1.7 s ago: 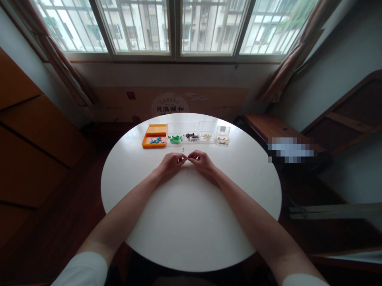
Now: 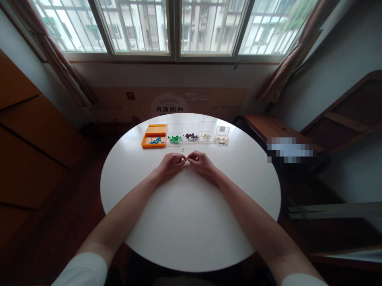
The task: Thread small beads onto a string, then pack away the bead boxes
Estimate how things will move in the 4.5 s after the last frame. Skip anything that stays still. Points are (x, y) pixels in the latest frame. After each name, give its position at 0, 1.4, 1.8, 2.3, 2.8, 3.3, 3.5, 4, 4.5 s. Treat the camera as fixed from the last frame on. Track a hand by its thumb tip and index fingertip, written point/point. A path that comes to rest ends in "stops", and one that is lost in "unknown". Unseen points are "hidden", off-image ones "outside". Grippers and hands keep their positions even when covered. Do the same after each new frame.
right hand: (189, 159)/(188, 160) (188, 159)/(188, 160) (188, 159)/(188, 160) (188, 159)/(188, 160) (189, 159)/(188, 160) (195, 151)/(195, 151) (204, 141)/(205, 142) (223, 133)/(224, 134) (222, 135)/(220, 135)

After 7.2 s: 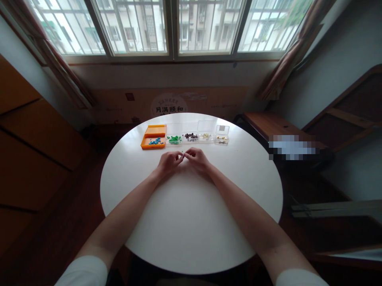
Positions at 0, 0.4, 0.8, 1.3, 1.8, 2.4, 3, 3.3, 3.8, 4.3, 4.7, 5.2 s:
small blue bead: hidden hidden hidden hidden hidden hidden hidden hidden hidden (168, 143) (158, 140) (157, 141)
left hand: (184, 157)/(183, 157) (184, 157)/(183, 156) (183, 157)/(182, 156) (184, 157)/(183, 158) (184, 157)/(183, 156) (183, 157)/(184, 156) (184, 157)/(183, 155) (184, 157)/(184, 155) (183, 156)/(184, 154) (169, 144)/(168, 143) (158, 142)/(157, 141) (157, 141)/(156, 142)

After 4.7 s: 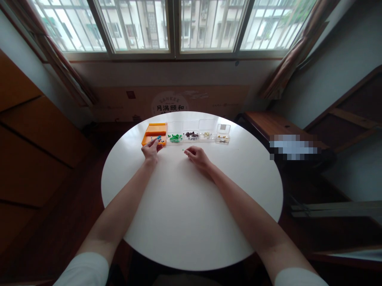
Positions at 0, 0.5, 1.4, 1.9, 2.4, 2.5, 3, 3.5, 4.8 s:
left hand: (158, 139)/(158, 139) (157, 139)/(156, 140) (175, 147)/(176, 147) (179, 151)/(180, 151) (183, 154)/(181, 156) stops

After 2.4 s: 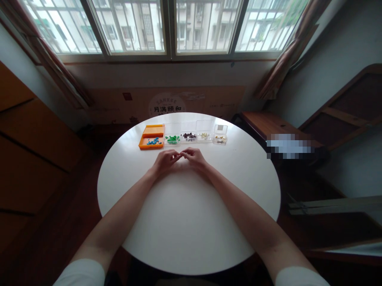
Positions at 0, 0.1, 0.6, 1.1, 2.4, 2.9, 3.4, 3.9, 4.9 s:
small green bead: (181, 154) (181, 154) (181, 154) (181, 154) (182, 155) (181, 155) (182, 155) (181, 155) (179, 138)
right hand: (181, 154)/(180, 155) (182, 153)/(180, 154) (182, 154)/(181, 154) (182, 154)/(181, 155) (182, 154)/(182, 155) (181, 154)/(182, 156) (182, 155)/(182, 155) (183, 155)/(182, 156) (180, 139)/(179, 140)

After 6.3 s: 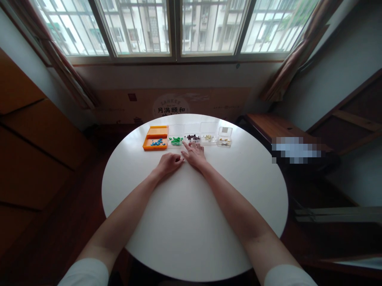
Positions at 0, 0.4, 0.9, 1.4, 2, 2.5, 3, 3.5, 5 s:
right hand: (182, 152)/(183, 142) (183, 151)/(187, 139) (183, 150)/(190, 139) stops

